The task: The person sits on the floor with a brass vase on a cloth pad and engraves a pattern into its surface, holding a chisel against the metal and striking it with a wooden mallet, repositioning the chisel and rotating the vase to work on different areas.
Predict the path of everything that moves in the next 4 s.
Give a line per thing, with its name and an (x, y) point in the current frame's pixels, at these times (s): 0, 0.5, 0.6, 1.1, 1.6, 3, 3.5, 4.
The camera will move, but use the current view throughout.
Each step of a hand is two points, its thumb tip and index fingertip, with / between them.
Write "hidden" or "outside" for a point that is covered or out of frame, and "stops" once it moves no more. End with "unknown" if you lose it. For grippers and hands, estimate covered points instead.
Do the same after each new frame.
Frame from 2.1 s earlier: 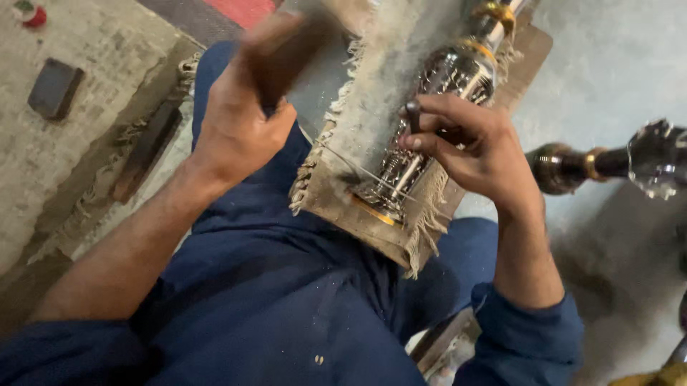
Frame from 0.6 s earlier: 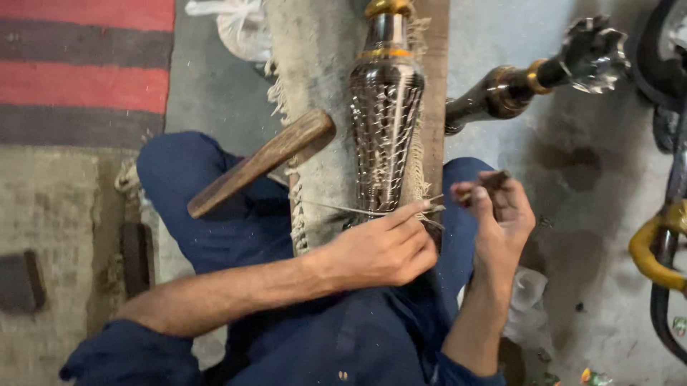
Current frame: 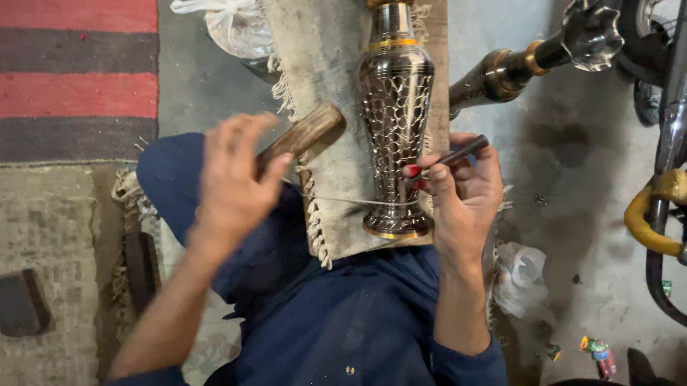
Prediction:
wooden mallet: (284, 150) (230, 104) (211, 111) (308, 91) (327, 108) hidden (351, 90) hidden
small metal chisel: (451, 159) (463, 146) (465, 146) (446, 150) (440, 144) (446, 142) (443, 143) (452, 141)
left hand: (288, 164)/(279, 134) (281, 169)/(271, 134) (305, 161)/(295, 130) (300, 166)/(292, 115) (276, 140)/(302, 79) unknown
right hand: (438, 165)/(456, 141) (466, 148)/(469, 124) (467, 148)/(472, 122) (430, 155)/(450, 131) (427, 150)/(451, 129) (432, 146)/(458, 134) (427, 148)/(453, 128) (432, 145)/(464, 129)

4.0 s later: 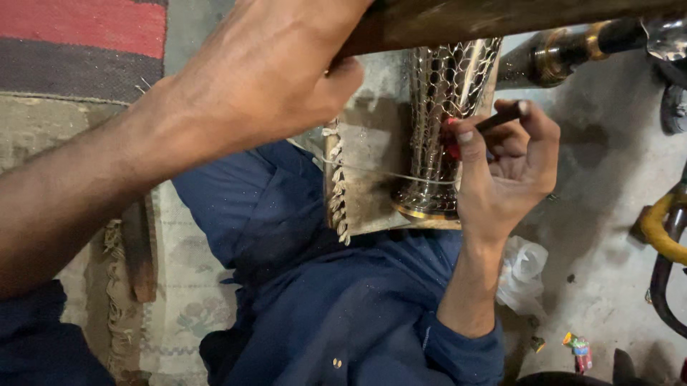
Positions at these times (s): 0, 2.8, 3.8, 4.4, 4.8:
wooden mallet: hidden hidden (456, 26) (411, 11) (393, 42)
small metal chisel: (492, 122) (475, 131) (460, 130) (455, 132) (450, 133)
right hand: (469, 123)/(508, 109) (453, 132)/(490, 116) (438, 138)/(469, 115) (435, 138)/(462, 113) (434, 140)/(460, 112)

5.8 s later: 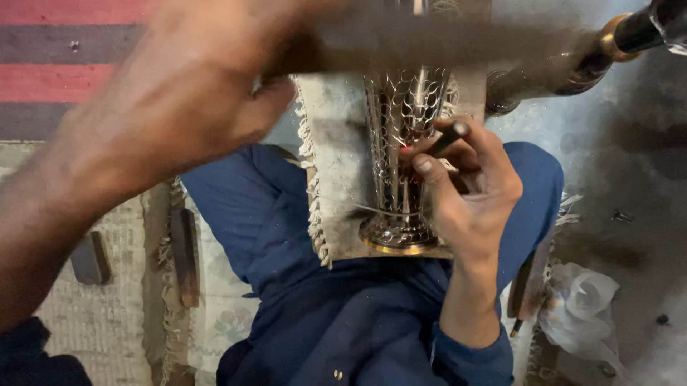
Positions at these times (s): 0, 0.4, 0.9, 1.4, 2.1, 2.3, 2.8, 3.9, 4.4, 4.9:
wooden mallet: (376, 43) (302, 62) (328, 72) (351, 61) (343, 30) (345, 19) outside (318, 67) (322, 79) (330, 51)
small metal chisel: (441, 144) (447, 143) (437, 149) (433, 147) (425, 153) (425, 152) (418, 143) (416, 141) stops
left hand: (288, 67)/(319, 3) (322, 123)/(301, 18) (275, 75)/(331, 9) (288, 69)/(359, 14) (265, 75)/(306, 31) (264, 73)/(323, 21) (265, 69)/(311, 3) (255, 97)/(322, 24) (271, 95)/(323, 9) (255, 79)/(321, 11)
right hand: (420, 158)/(443, 130) (430, 150)/(455, 111) (420, 156)/(447, 131) (414, 157)/(436, 133) (411, 163)/(429, 138) (410, 164)/(433, 132) (405, 159)/(420, 126) (402, 153)/(430, 119) (401, 157)/(422, 126) (398, 155)/(408, 124)

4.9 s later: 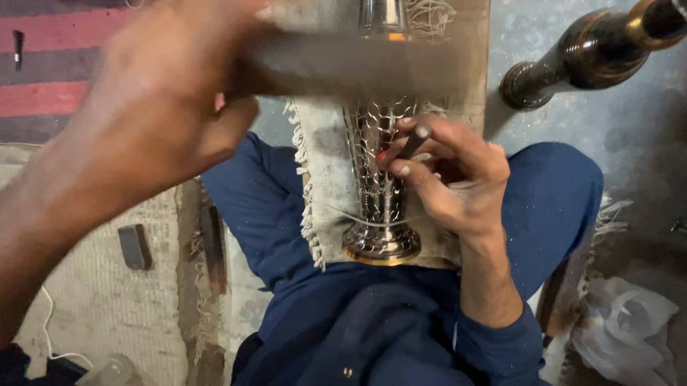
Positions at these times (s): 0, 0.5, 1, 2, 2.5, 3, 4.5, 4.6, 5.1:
wooden mallet: (301, 64) (286, 74) (316, 54) (281, 244) (313, 267) (291, 285) hidden (306, 246) (271, 213)
small metal chisel: (411, 145) (409, 149) (416, 137) (592, 195) (686, 63) hidden (452, 29) (435, 28) (400, 45)
brass vase with engraved honeycomb pattern: (379, 118) (379, 118) (379, 118) (379, 118) (379, 118) (405, 83) (376, 108) stops
dark vase with gold bands: (601, 51) (601, 51) (601, 51) (601, 51) (601, 51) (635, 47) (627, 76) stops
left hand: (245, 92)/(295, 25) (247, 90)/(288, 20) (257, 83)/outside (293, 253)/(283, 207) (320, 240)/(320, 213) (430, 235)/(448, 214) (348, 230)/(341, 215) (355, 220)/(349, 209) (263, 239)/(252, 238)
right hand: (399, 158)/(407, 127) (400, 160)/(408, 130) (397, 154)/(415, 118) (576, 178)/(599, 187) (614, 53)/(677, 2) outside (458, 64)/(443, 19) (443, 61)/(419, 16) (415, 70)/(387, 28)

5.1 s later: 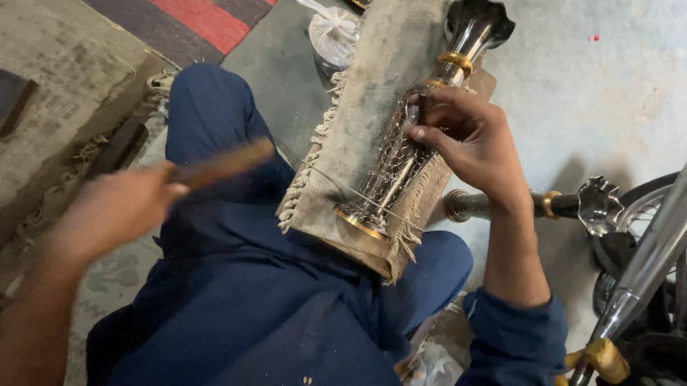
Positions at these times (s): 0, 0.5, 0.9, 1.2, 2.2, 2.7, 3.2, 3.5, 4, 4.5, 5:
wooden mallet: (204, 172) (291, 106) (337, 97) (324, 64) (331, 95) (339, 69) (331, 91) (348, 82) (296, 54) (275, 75) (327, 86)
small metal chisel: (421, 112) (427, 119) (418, 127) (415, 127) (415, 134) (414, 130) (417, 135) (422, 123) (403, 121) (418, 136) (411, 127)
left hand: (179, 190)/(161, 185) (281, 174)/(282, 128) (301, 150)/(310, 93) (308, 129)/(324, 53) (301, 105)/(331, 54) (303, 109)/(320, 40) (303, 112)/(335, 56) (312, 120)/(345, 52) (299, 114)/(326, 55) (307, 133)/(296, 72) (287, 129)/(302, 66)
right hand: (419, 133)/(420, 97) (420, 140)/(424, 105) (413, 148)/(420, 113) (408, 149)/(420, 116) (409, 150)/(412, 116) (410, 149)/(415, 113) (414, 150)/(414, 119) (416, 142)/(422, 107) (407, 141)/(409, 111) (413, 155)/(418, 126) (404, 146)/(409, 113)

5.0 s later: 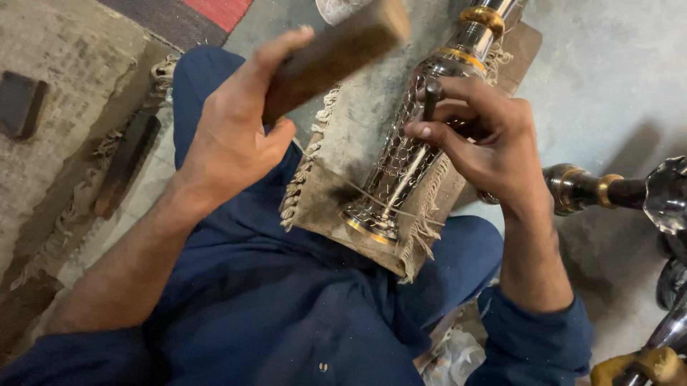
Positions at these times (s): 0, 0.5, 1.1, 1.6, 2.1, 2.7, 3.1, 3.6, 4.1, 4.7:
wooden mallet: (322, 64) (328, 62) (313, 45) (321, 80) (313, 42) (323, 60) (307, 89) (257, 58) (313, 55) (326, 80)
small metal chisel: (429, 103) (426, 106) (425, 112) (427, 115) (427, 112) (417, 107) (416, 108) (437, 114) (421, 104) (418, 113)
left hand: (287, 115)/(291, 44) (294, 108)/(318, 40) (294, 100)/(315, 33) (291, 98)/(321, 35) (296, 98)/(322, 35) (291, 98)/(301, 33) (275, 107)/(307, 45) (297, 127)/(280, 59) (280, 110)/(286, 32) (276, 99)/(314, 30)
right hand: (422, 126)/(427, 86) (419, 129)/(423, 90) (419, 133)/(421, 96) (424, 134)/(418, 97) (425, 133)/(418, 101) (423, 128)/(420, 85) (426, 132)/(422, 89) (429, 132)/(437, 90) (412, 127)/(418, 86) (410, 131)/(414, 91)

